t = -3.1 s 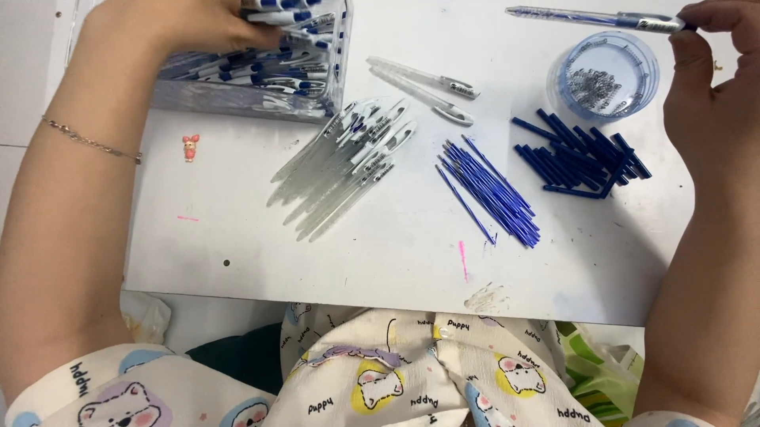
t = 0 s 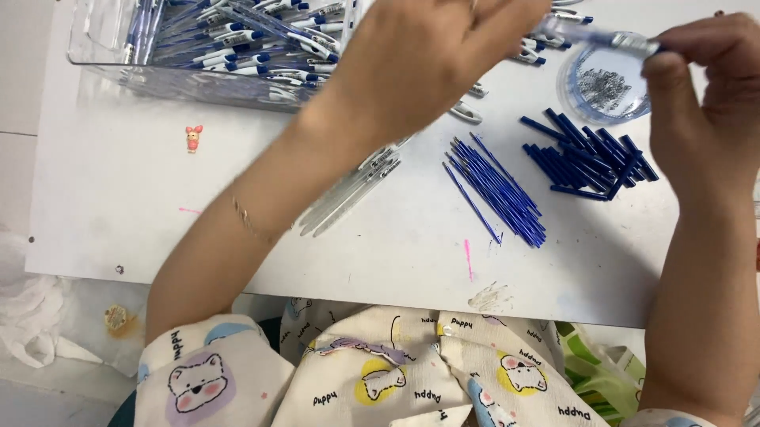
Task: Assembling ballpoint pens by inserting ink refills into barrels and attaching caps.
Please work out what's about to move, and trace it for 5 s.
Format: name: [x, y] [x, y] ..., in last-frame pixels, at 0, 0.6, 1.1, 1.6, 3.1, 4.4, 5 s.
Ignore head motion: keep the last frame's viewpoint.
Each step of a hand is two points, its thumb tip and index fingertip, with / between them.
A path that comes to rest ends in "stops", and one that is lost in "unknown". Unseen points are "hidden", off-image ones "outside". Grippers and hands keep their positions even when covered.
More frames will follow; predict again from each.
clear pen barrel with white clip: [576, 34] [398, 72] [360, 53] [467, 93] [475, 128] [482, 147] [449, 93]
dark blue pen plunger tube: [660, 49] [604, 86] [586, 98] [568, 109] [544, 130] hidden hidden
thin blue ink refill: [570, 33] [510, 81] [499, 104] [486, 131] [494, 156] hidden hidden
left hand: outside [319, 46]/[335, 66] [296, 32]/[307, 48] [429, 149]/[402, 152] [432, 162]/[406, 163] [437, 167]/[419, 157] [417, 83]/[407, 82]
right hand: [650, 58]/[660, 55] [653, 70]/[648, 83] unknown

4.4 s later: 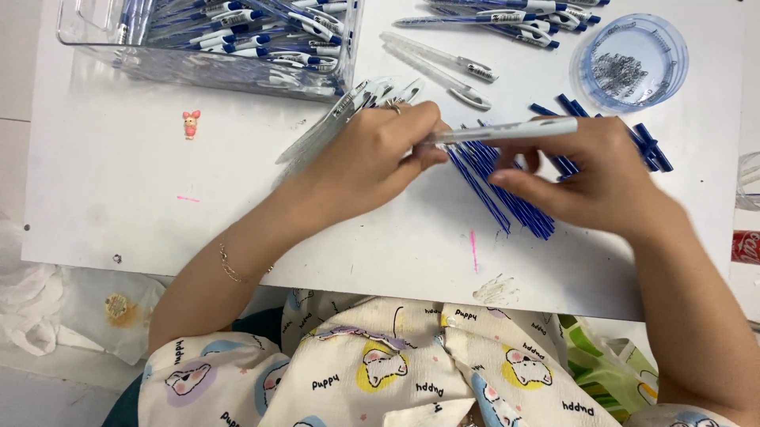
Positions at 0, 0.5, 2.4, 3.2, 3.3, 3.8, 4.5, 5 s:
clear pen barrel with white clip: [496, 132] [462, 74] [449, 57] stops
clear pen barrel with white clip: hidden hidden hidden [472, 100] [470, 101] [437, 87] [417, 110] [411, 99]
dark blue pen plunger tube: hidden hidden hidden [536, 101] [534, 104] [544, 82] [574, 88] [571, 82]
thin blue ink refill: hidden hidden hidden [472, 101] [472, 103] [445, 86] [456, 118] [463, 140]
left hand: [446, 154]/[427, 143] [425, 66]/[414, 64] unknown
right hand: [494, 183]/[486, 152] [619, 67]/[616, 67] [558, 78]/[553, 66] [536, 97]/[542, 105] [539, 96]/[543, 109] [589, 74]/[594, 88] [571, 106]/[611, 119] [575, 102]/[579, 84]

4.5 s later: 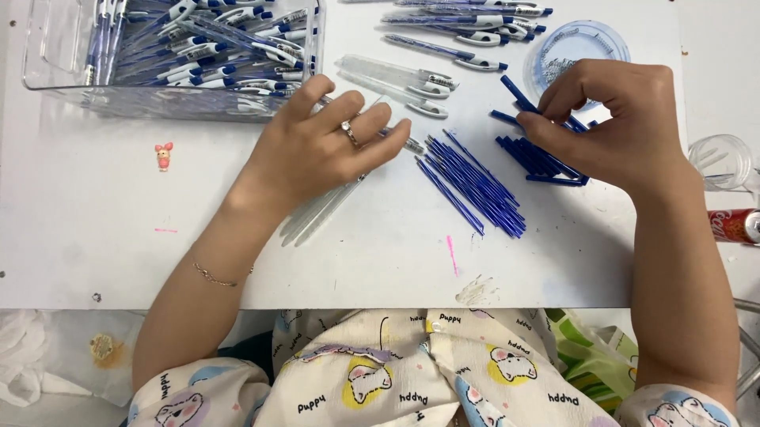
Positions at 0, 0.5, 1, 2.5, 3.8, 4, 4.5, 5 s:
clear pen barrel with white clip: [378, 128] [371, 119] [360, 114] [368, 160] [408, 74] [399, 70] stops
dark blue pen plunger tube: [522, 97] [520, 92] [541, 114] hidden hidden hidden hidden hidden
thin blue ink refill: [413, 134] [422, 154] [434, 182] [444, 160] hidden hidden hidden hidden
clear pen barrel with white clip: [442, 51] [442, 51] [442, 51] [442, 51] [442, 51] [442, 51] [446, 51] [445, 112]
dark blue pen plunger tube: [501, 66] [501, 66] [501, 66] [501, 66] [501, 66] [501, 68] [501, 70] [511, 103]
thin blue ink refill: [427, 46] [427, 46] [427, 46] [427, 46] [427, 46] [427, 46] [432, 43] [452, 107]
left hand: [380, 112]/[399, 128] [377, 102]/[384, 124] [365, 91]/[371, 112] [399, 138]/[371, 153] [374, 85]/[401, 87] [367, 80]/[393, 75] [351, 89]/[387, 86] [434, 89]/[439, 95]
right hand: [523, 113]/[559, 123] [526, 109]/[527, 93] [555, 124]/[547, 118] [459, 168]/[456, 161] [545, 68]/[546, 51] [493, 80]/[482, 65] [503, 72]/[505, 68] [502, 105]/[516, 104]

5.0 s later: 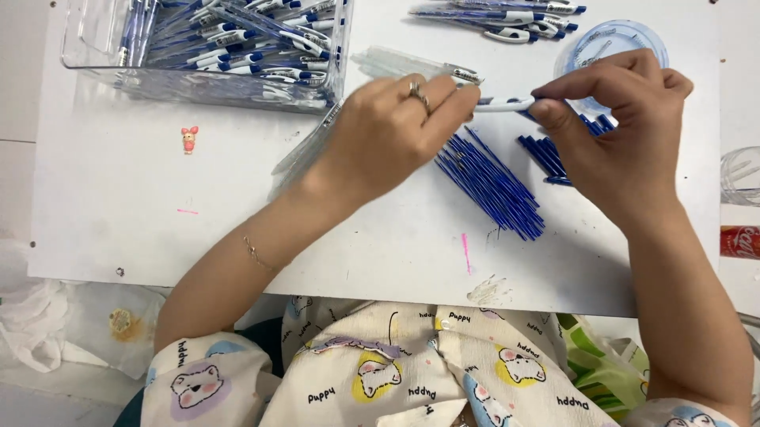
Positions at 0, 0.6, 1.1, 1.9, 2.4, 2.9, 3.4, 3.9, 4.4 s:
clear pen barrel with white clip: [475, 106] [470, 137] [421, 96] [430, 131] [405, 102] [394, 96] [390, 98] [416, 133] [433, 147]
dark blue pen plunger tube: [539, 102] [541, 131] [636, 63] [573, 78] hidden hidden hidden hidden hidden
thin blue ink refill: [479, 103] [473, 139] [497, 88] [493, 140] [497, 117] [489, 142] hidden hidden hidden
left hand: [460, 84]/[465, 91] [458, 145]/[459, 144] [413, 104]/[408, 132] [423, 134]/[417, 142] [395, 111]/[393, 113] [389, 104]/[386, 100] [389, 106]/[386, 99] [416, 132]/[415, 129] [457, 128]/[442, 149]
right hand: [528, 104]/[544, 103] [555, 102]/[551, 127] [664, 46]/[669, 43] [588, 107]/[564, 105] [532, 134]/[535, 135] [525, 152]/[553, 172] [519, 193]/[549, 202] [567, 151]/[580, 160] [483, 134]/[451, 177]

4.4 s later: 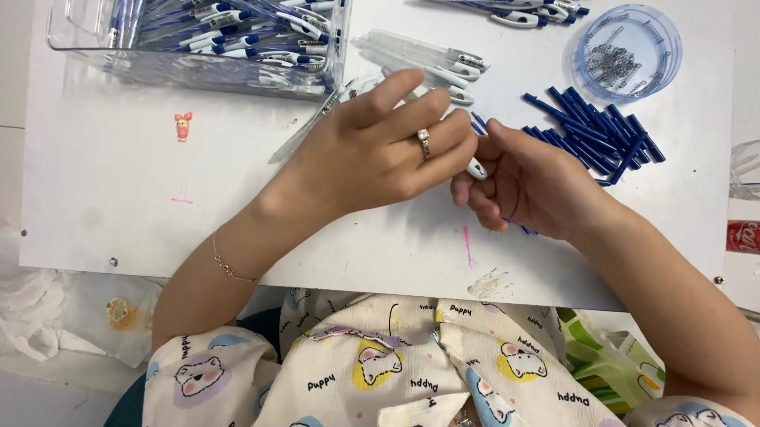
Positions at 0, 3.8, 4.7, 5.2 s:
clear pen barrel with white clip: hidden hidden [446, 143] [373, 78]
dark blue pen plunger tube: hidden hidden [522, 143] [620, 50]
right hand: [490, 124]/[456, 168] [585, 86]/[584, 93] [502, 133]/[525, 112] [635, 61]/[617, 42]

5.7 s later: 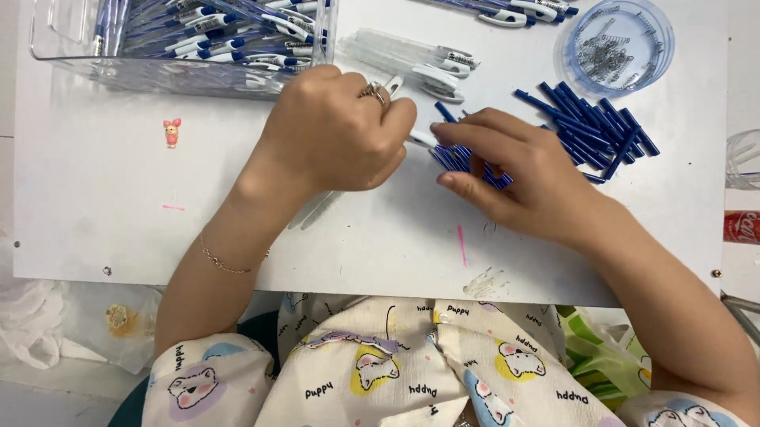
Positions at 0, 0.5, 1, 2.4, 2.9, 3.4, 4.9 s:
clear pen barrel with white clip: [406, 133] [354, 85] [372, 124] [372, 102] [411, 157] [407, 144] [440, 68]
dark blue pen plunger tube: [455, 122] [507, 106] [511, 106] [634, 46] [607, 36] [619, 32] hidden
thin blue ink refill: [452, 124] [460, 115] [464, 113] [510, 147] stops
left hand: [382, 115]/[367, 134] [316, 87]/[308, 100] [417, 114]/[407, 87] [397, 62]/[367, 72] [452, 125]/[411, 127] [439, 115]/[395, 123] [388, 54]/[431, 47]
right hand: [447, 177]/[438, 134] [487, 128]/[486, 130] [497, 124]/[494, 126] [615, 78]/[613, 68] [566, 77]/[565, 73] [646, 50]/[645, 38] [570, 96]/[569, 88]

